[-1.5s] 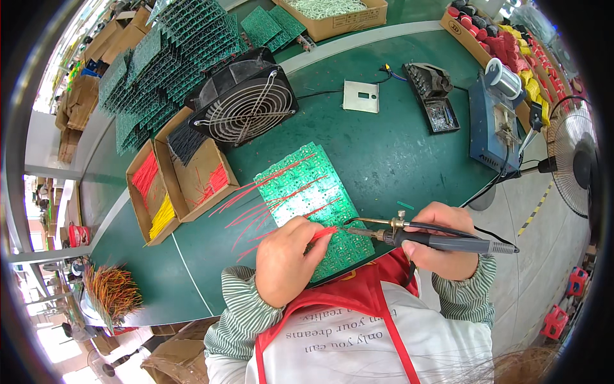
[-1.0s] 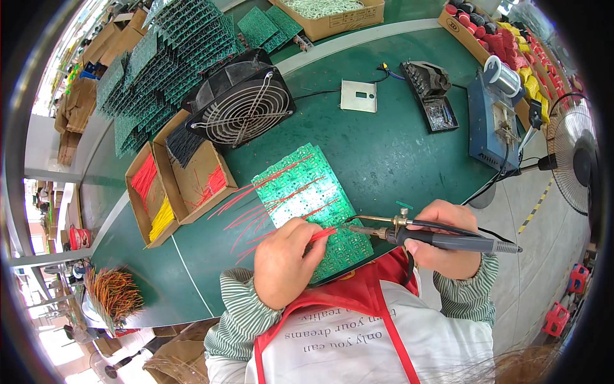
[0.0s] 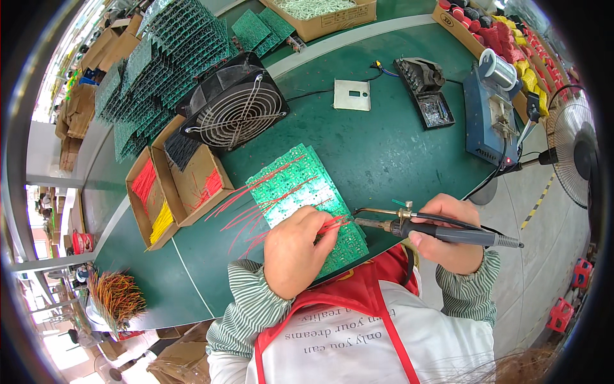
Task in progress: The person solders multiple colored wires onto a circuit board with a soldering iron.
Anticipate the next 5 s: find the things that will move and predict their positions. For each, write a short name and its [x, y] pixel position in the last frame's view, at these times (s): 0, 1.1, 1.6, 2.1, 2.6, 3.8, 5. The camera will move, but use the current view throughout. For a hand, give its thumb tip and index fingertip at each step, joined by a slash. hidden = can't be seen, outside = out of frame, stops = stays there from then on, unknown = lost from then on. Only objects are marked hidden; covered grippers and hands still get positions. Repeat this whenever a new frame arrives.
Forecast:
grey soldering iron: [443, 233] [410, 275] [401, 275] [411, 270] [421, 270] [434, 264] [442, 260]
bunch of red wires: [329, 226] [289, 272] [289, 274] [290, 273] [270, 267] [261, 250] [322, 259]
left hand: [335, 228]/[329, 224] [299, 275]/[294, 271] [299, 277]/[294, 272] [299, 276]/[294, 272] [268, 267]/[264, 262] [267, 254]/[261, 249] [317, 259]/[315, 256]
right hand: [415, 236]/[422, 222] [382, 284]/[391, 270] [373, 284]/[381, 272] [380, 278]/[390, 265] [396, 275]/[406, 263] [409, 268]/[419, 255] [416, 264]/[426, 251]

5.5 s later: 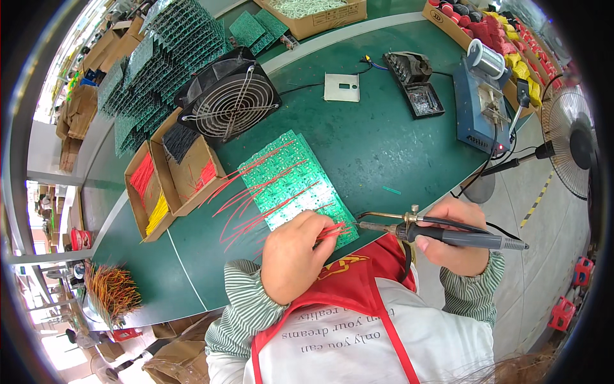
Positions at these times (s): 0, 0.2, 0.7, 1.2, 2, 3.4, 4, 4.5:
grey soldering iron: [445, 236] [444, 234] [444, 230] [442, 215] [412, 175] [411, 179] [385, 170] [342, 165]
bunch of red wires: [330, 231] [331, 230] [332, 230] [253, 215] [145, 174] hidden hidden hidden
bunch of yellow wires: hidden hidden hidden hidden hidden [136, 208] [167, 178] [240, 177]
left hand: [330, 235]/[328, 229] [334, 234]/[331, 227] [333, 234]/[330, 228] [248, 221]/[249, 218] [146, 181]/[144, 176] [149, 198]/[147, 198] [169, 181]/[167, 181] [246, 183]/[242, 177]
right hand: [421, 240]/[428, 227] [419, 239]/[427, 226] [420, 235]/[429, 222] [417, 218]/[425, 205] [394, 181]/[403, 170] [393, 183]/[398, 170] [360, 178]/[364, 161] [312, 175]/[319, 162]

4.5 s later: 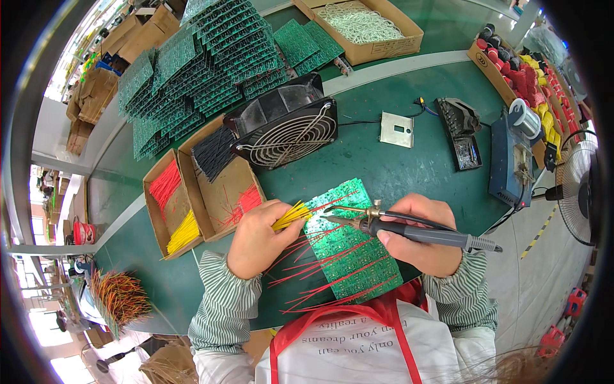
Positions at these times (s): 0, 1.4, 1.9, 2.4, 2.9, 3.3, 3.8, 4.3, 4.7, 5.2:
grey soldering iron: [413, 231] [421, 223] [428, 221] [435, 219] [432, 217] [445, 216] [449, 213] [449, 212] [456, 223] [420, 257]
bunch of yellow wires: [291, 216] [306, 214] [310, 209] [310, 199] [328, 200] [269, 165] [345, 193] [346, 192] [309, 183] [305, 240]
left hand: [299, 224]/[293, 216] [307, 218]/[301, 211] [315, 216]/[309, 209] [307, 202]/[303, 194] [331, 208]/[323, 201] [284, 176]/[279, 169] [349, 199]/[342, 192] [349, 199]/[342, 193] [307, 194]/[302, 187] [310, 246]/[305, 240]
right hand: [384, 237]/[390, 224] [396, 228]/[401, 214] unknown

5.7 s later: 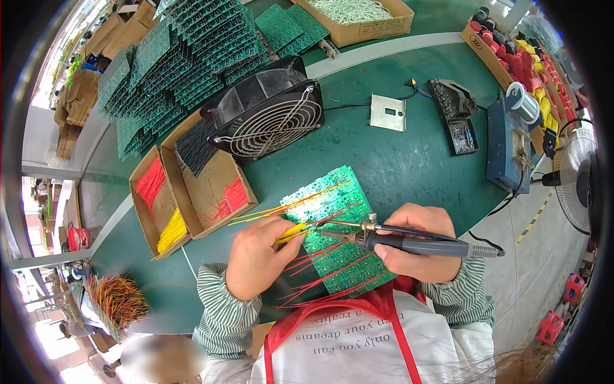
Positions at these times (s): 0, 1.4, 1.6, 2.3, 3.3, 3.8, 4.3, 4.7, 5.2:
grey soldering iron: [409, 244] [438, 237] [442, 236] [444, 232] [453, 226] [458, 244] [419, 272] [417, 268] [433, 268]
bunch of yellow wires: [293, 232] [245, 192] [326, 220] [332, 214] [345, 204] [267, 226] [304, 255] [305, 253] [290, 251]
left hand: [300, 239]/[293, 232] [262, 205]/[255, 200] [325, 225]/[319, 219] [330, 220]/[325, 214] [349, 212]/[340, 206] [278, 230]/[272, 225] [310, 262]/[303, 255] [312, 261]/[304, 255] [281, 251]/[276, 245]
right hand: [380, 249]/[390, 237] [411, 240]/[418, 226] [417, 238]/[424, 225] [419, 235]/[426, 221] [430, 228]/[435, 214] [435, 248]/[442, 234] [391, 277]/[399, 264] [391, 272]/[399, 260] [406, 271]/[416, 258]

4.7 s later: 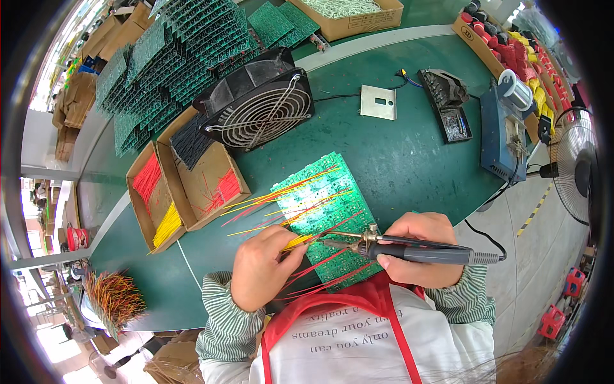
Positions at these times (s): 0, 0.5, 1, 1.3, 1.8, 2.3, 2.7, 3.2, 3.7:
grey soldering iron: [411, 252] [428, 253] [429, 249] [429, 247] [444, 244] [443, 240] [453, 239] [458, 235] [460, 233]
bunch of yellow wires: [297, 241] [281, 238] [314, 236] [314, 235] [318, 234] [287, 215] [261, 198] [347, 213] [348, 213]
left hand: [304, 249]/[296, 243] [272, 239]/[267, 232] [319, 241]/[310, 236] stops
right hand: [383, 257]/[391, 245] [399, 257]/[409, 243] [401, 251]/[411, 239] [402, 251]/[411, 240] [419, 247]/[427, 235] [417, 243]/[425, 231] [429, 242]/[438, 229] [435, 237]/[443, 223] [438, 238]/[445, 224]

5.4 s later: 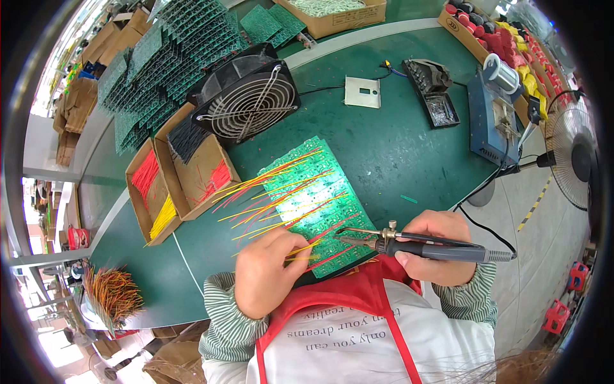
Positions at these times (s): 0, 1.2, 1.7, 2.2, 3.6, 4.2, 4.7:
grey soldering iron: [428, 250] [439, 242] [438, 240] [449, 238] [454, 235] [458, 236] [448, 263]
bunch of yellow wires: [301, 252] [309, 234] [328, 231] [285, 216] hidden [340, 226] [299, 265]
left hand: [300, 248]/[296, 244] [303, 236]/[299, 231] [331, 236]/[326, 232] [281, 219]/[277, 214] unknown
right hand: [400, 254]/[410, 243] [415, 247]/[424, 234] [414, 243]/[424, 233] [424, 242]/[433, 228] [430, 237]/[438, 225] [436, 240]/[444, 226] [424, 268]/[434, 254]

